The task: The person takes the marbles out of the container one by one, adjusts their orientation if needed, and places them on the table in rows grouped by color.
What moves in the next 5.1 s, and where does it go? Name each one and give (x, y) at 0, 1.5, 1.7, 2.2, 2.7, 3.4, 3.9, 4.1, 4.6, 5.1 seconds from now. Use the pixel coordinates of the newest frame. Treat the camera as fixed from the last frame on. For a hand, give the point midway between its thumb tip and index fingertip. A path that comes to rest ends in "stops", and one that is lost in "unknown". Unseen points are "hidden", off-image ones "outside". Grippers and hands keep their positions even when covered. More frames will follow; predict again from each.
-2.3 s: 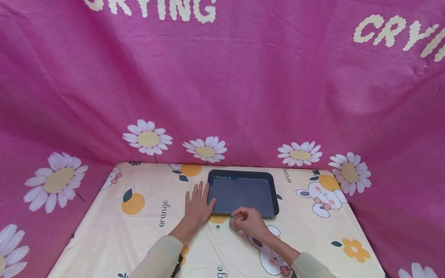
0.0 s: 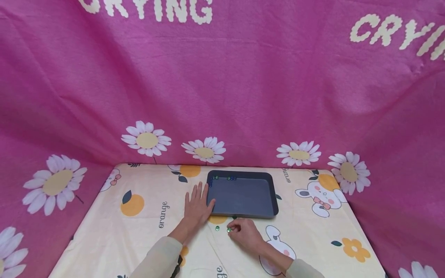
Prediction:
right hand: (230, 226) (230, 183) (227, 179) (223, 175) stops

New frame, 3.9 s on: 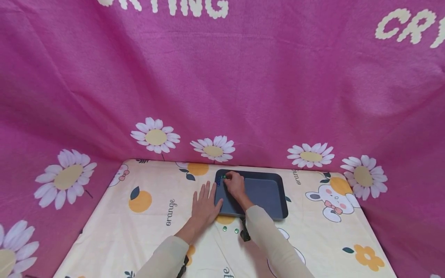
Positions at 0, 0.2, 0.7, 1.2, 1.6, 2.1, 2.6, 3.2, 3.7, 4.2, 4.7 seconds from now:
green glass marble: (225, 177) (225, 177) (225, 177) (225, 177) (226, 178) (226, 177) (229, 178) (236, 186) (245, 206) (248, 220) (250, 229)
right hand: (228, 175) (228, 175) (227, 175) (228, 175) (228, 177) (229, 175) (231, 175) (238, 185) (246, 204) (250, 219) (251, 227)

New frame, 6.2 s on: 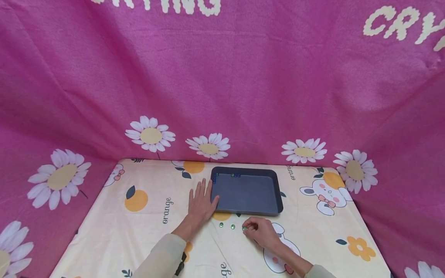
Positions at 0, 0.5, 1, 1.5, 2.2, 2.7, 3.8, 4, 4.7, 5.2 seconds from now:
right hand: (245, 225) (245, 225) (245, 225) (248, 211) (235, 180) (226, 175) (223, 172) stops

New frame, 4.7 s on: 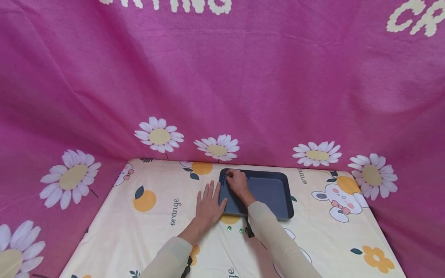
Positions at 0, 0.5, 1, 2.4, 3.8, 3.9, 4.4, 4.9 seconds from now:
green glass marble: (227, 176) (227, 176) (226, 176) (231, 175) (264, 198) (266, 202) (269, 220) (268, 231)
right hand: (229, 173) (229, 174) (228, 174) (234, 174) (265, 195) (267, 200) (269, 217) (268, 228)

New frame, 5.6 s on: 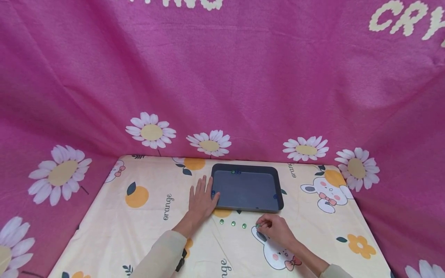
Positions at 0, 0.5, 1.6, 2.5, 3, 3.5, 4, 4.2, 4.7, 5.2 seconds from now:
right hand: (259, 222) (258, 223) (258, 219) (240, 180) (234, 172) stops

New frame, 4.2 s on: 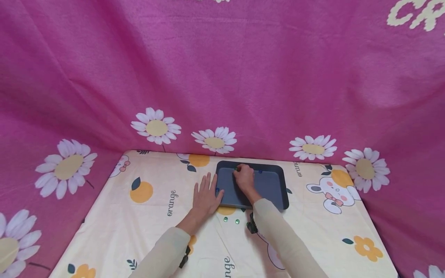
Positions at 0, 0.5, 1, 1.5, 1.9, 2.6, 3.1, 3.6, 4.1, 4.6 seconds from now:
green glass marble: (237, 170) (237, 169) (239, 169) (244, 170) (252, 172) (268, 201) (276, 216) (275, 223) (273, 226) (273, 227)
right hand: (238, 167) (238, 167) (241, 168) (244, 168) (253, 173) (269, 198) (277, 215) (275, 220) (274, 223) (273, 224)

